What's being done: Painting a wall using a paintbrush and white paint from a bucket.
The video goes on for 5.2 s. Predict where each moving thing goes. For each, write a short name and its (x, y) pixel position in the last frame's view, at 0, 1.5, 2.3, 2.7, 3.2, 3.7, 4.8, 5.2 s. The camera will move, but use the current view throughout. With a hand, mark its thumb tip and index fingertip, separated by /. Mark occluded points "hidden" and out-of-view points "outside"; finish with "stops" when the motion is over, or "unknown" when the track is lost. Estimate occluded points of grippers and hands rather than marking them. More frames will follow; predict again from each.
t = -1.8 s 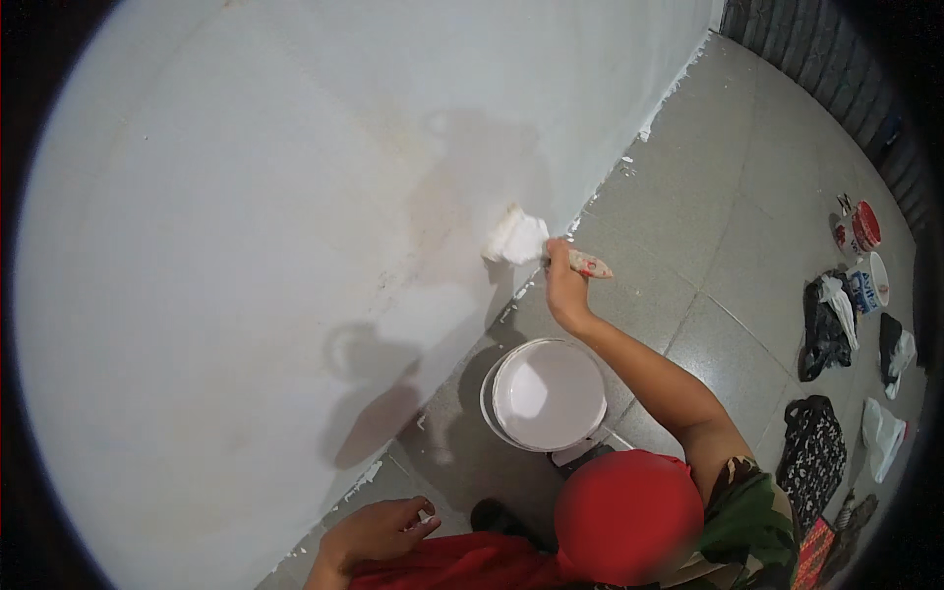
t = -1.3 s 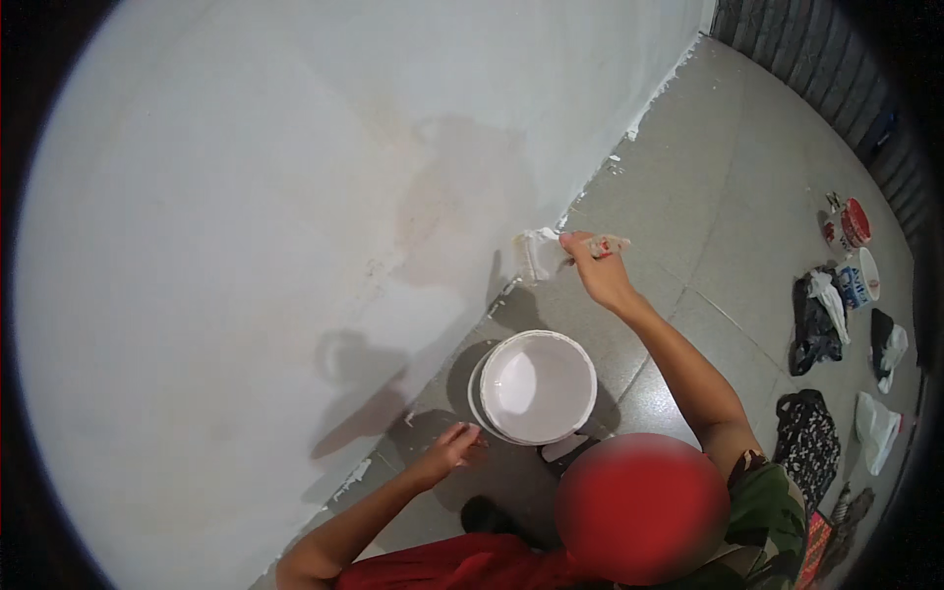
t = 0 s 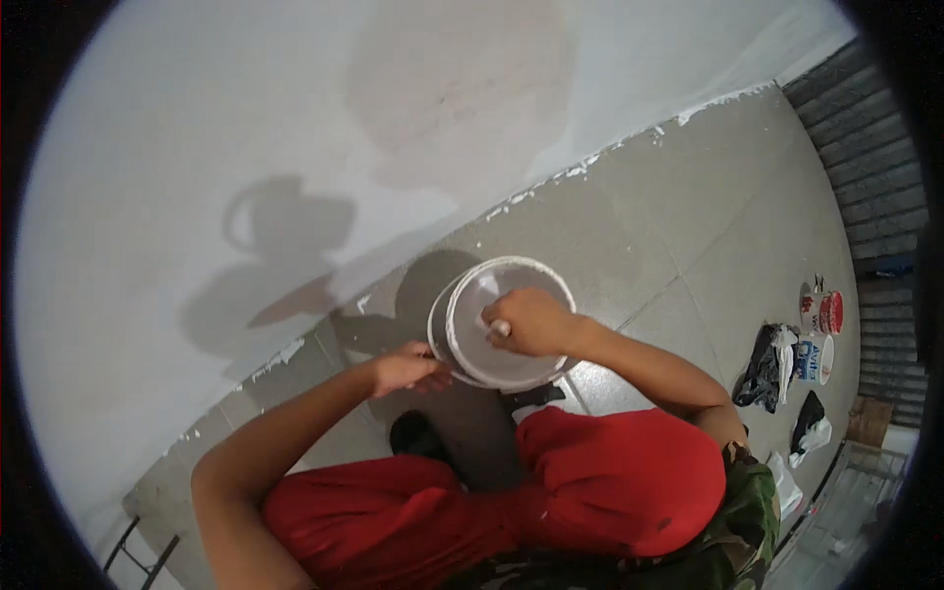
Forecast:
wide paintbrush with wooden handle: (501, 326) (556, 296) (573, 307) (573, 313) (625, 188) (562, 208) (585, 160) (566, 200)
left hand: (450, 364)/(450, 366) (451, 364)/(450, 367) (449, 367)/(449, 370) (447, 367)/(446, 369) (380, 384)/(358, 379) (300, 403)/(297, 401) (299, 374)/(298, 385) (303, 374)/(301, 382)
right hand: (496, 337)/(500, 324) (575, 268)/(577, 279) (588, 281)/(589, 288) (589, 290)/(590, 304) (646, 196)/(628, 205) (575, 204)/(564, 217) (602, 167)/(587, 170) (578, 195)/(566, 206)

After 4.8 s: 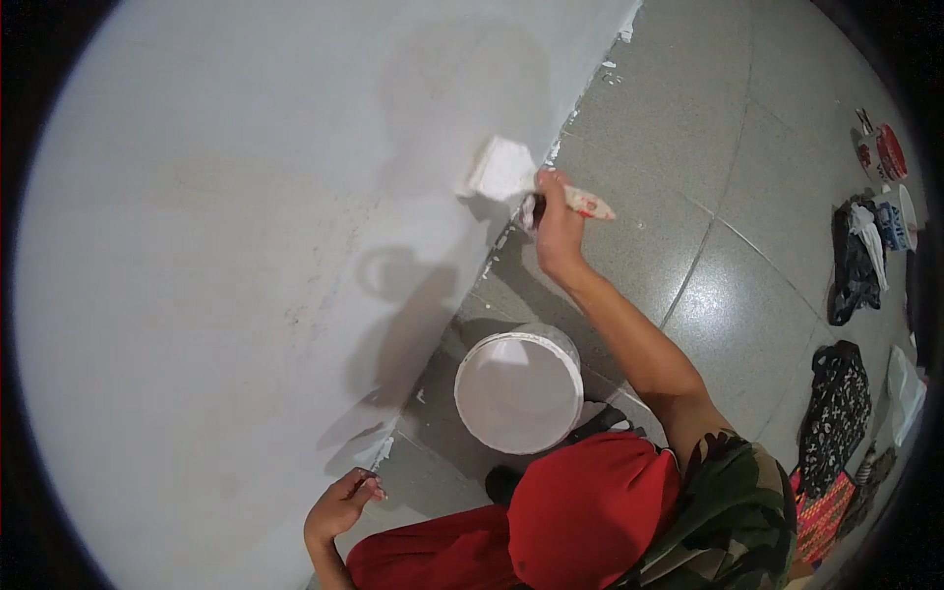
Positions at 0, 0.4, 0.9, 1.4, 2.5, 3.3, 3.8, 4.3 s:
wide paintbrush with wooden handle: (524, 180) (544, 217) (544, 206) (544, 212) (549, 224) (545, 228) (468, 87) (505, 202)
left hand: (373, 477)/(379, 482) (374, 477)/(379, 480) (369, 479)/(375, 483) (371, 480)/(376, 484) (375, 483)/(379, 483) (383, 475)/(387, 476) (388, 480)/(391, 479) (390, 489)/(392, 484)
right hand: (543, 175)/(533, 187) (552, 205)/(548, 221) (556, 203)/(549, 219) (557, 206)/(550, 220) (557, 219)/(552, 232) (554, 218)/(550, 229) (508, 89)/(491, 111) (518, 190)/(516, 205)

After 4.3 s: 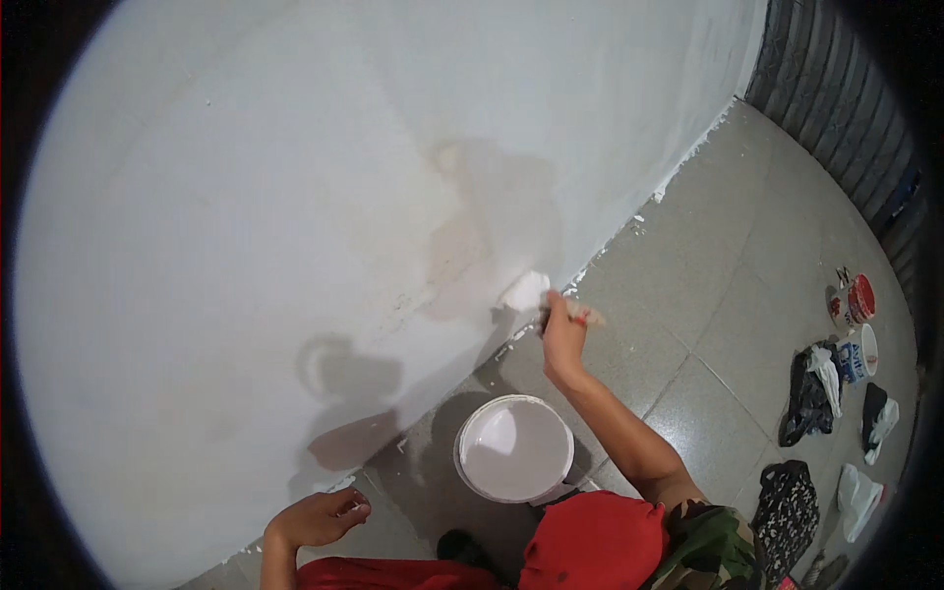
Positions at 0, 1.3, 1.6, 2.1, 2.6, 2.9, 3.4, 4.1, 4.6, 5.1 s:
wide paintbrush with wooden handle: (543, 296) (593, 240) (603, 207) (613, 250) (593, 306) (585, 299) (666, 335) (463, 422) (462, 485) (450, 490)
white paint bucket: (515, 448) (515, 448) (515, 448) (515, 448) (515, 448) (522, 455) (527, 432) (479, 470) (450, 496) (450, 496)
left hand: (366, 508)/(362, 508) (364, 498)/(362, 503) (366, 497)/(362, 503) (374, 505)/(369, 509) (459, 508)/(445, 503) (479, 485)/(479, 489) (498, 457)/(506, 467) (455, 479)/(457, 482) (427, 500)/(424, 503) (376, 519)/(374, 518)
right hand: (556, 290)/(550, 301) (610, 232)/(602, 247) (620, 199)/(615, 213) (627, 244)/(624, 257) (606, 302)/(598, 312) (601, 296)/(593, 308) (686, 339)/(672, 351) (471, 397)/(482, 418) (460, 496)/(475, 486) (461, 493)/(463, 482)

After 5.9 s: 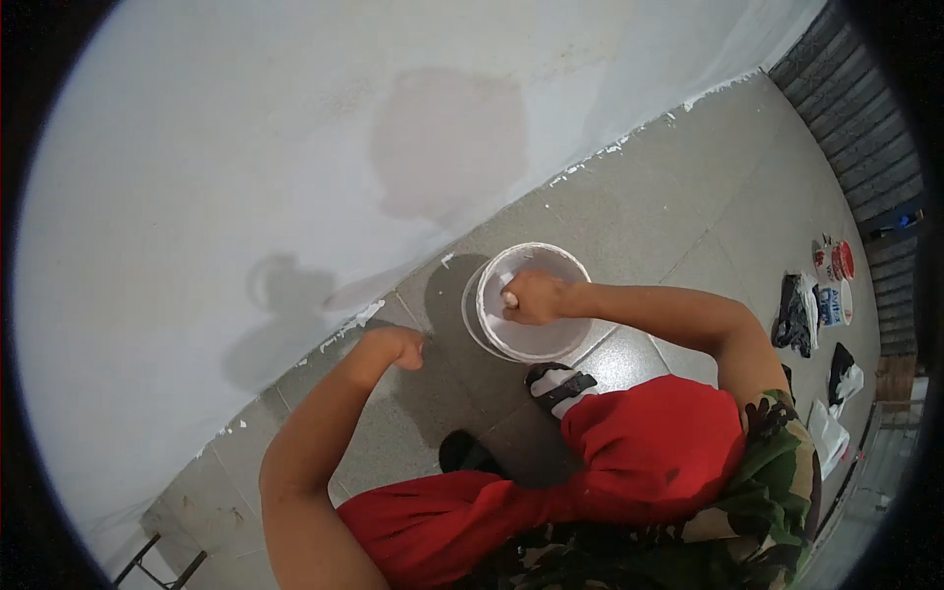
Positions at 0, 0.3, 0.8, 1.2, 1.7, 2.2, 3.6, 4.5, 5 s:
wide paintbrush with wooden handle: (510, 301) (528, 286) (582, 286) (598, 269) (642, 246) (652, 150) (599, 161) (614, 114) (574, 188)
left hand: (408, 358)/(403, 356) (403, 359)/(397, 357) (403, 361)/(397, 357) (397, 375)/(392, 369) (396, 390)/(390, 381) (394, 425)/(382, 413) (369, 405)/(345, 397) (366, 405)/(347, 397) (366, 398)/(349, 393)
right hand: (508, 312)/(515, 304) (524, 272)/(542, 277) (598, 259)/(612, 280) (608, 261)/(609, 283) (628, 222)/(624, 243) (674, 159)/(660, 166) (606, 157)/(597, 163) (627, 113)/(616, 121) (587, 183)/(576, 190)

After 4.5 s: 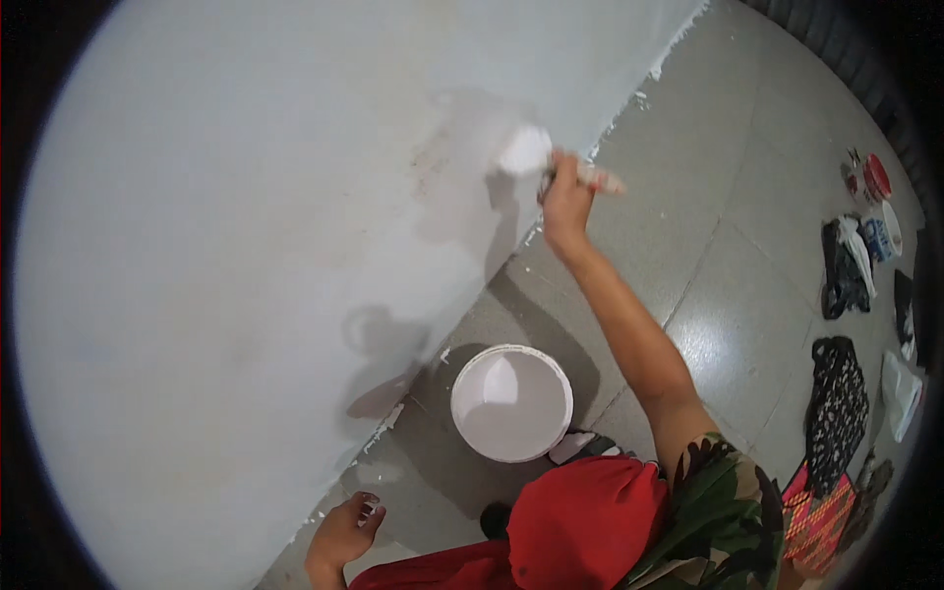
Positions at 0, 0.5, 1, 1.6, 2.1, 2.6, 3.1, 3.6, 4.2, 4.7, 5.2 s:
wide paintbrush with wooden handle: (546, 158) (554, 238) (560, 188) (552, 243) (560, 240) (552, 241) (586, 229) (569, 244) (555, 241) stops
right hand: (560, 149)/(551, 165) (564, 228)/(558, 237) (577, 190)/(564, 199) (560, 234)/(556, 247) (567, 232)/(563, 244) (561, 234)/(558, 244) (585, 228)/(588, 232) (573, 234)/(578, 240) (559, 235)/(565, 243) stops

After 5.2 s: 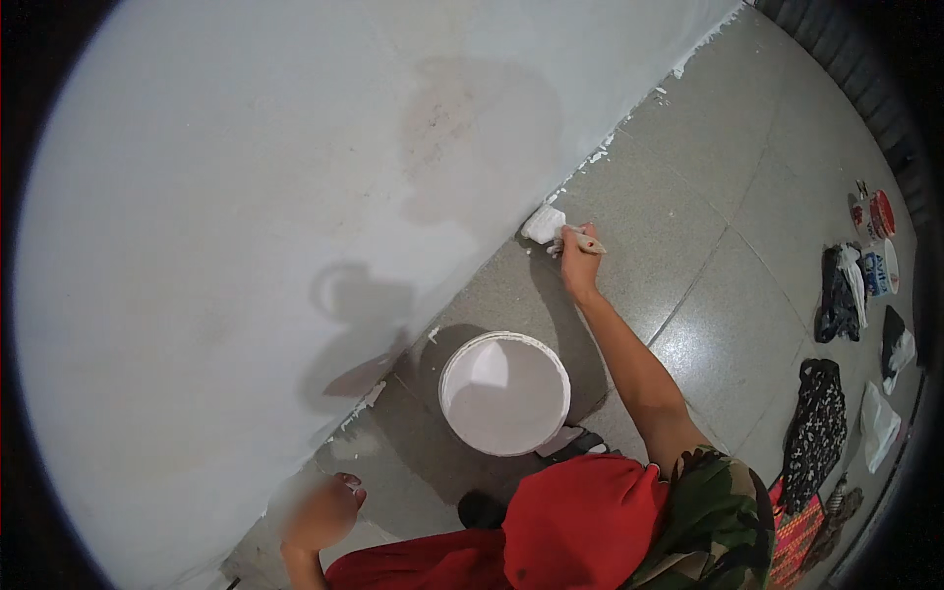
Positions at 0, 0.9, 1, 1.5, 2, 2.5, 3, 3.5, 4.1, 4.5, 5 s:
wide paintbrush with wooden handle: (558, 229) (506, 218) (496, 212) (523, 130) (494, 175) (537, 252) (510, 157) (535, 252) (514, 205) (519, 213) (512, 162)
left hand: (362, 491)/(354, 480) (367, 512)/(357, 497) (366, 517)/(356, 501) (366, 521)/(357, 504) (367, 511)/(360, 496) (366, 510)/(357, 497) (369, 508)/(361, 494) (367, 510)/(359, 495) (369, 503)/(361, 490) (368, 503)/(360, 490) (372, 515)/(363, 496)
right hand: (565, 222)/(569, 231) (501, 204)/(515, 209) (489, 192)/(503, 197) (535, 132)/(548, 137) (518, 186)/(515, 203) (548, 245)/(538, 254) (543, 170)/(525, 192) (541, 245)/(533, 255) (538, 203)/(526, 218) (529, 207)/(520, 227) (536, 155)/(521, 181)

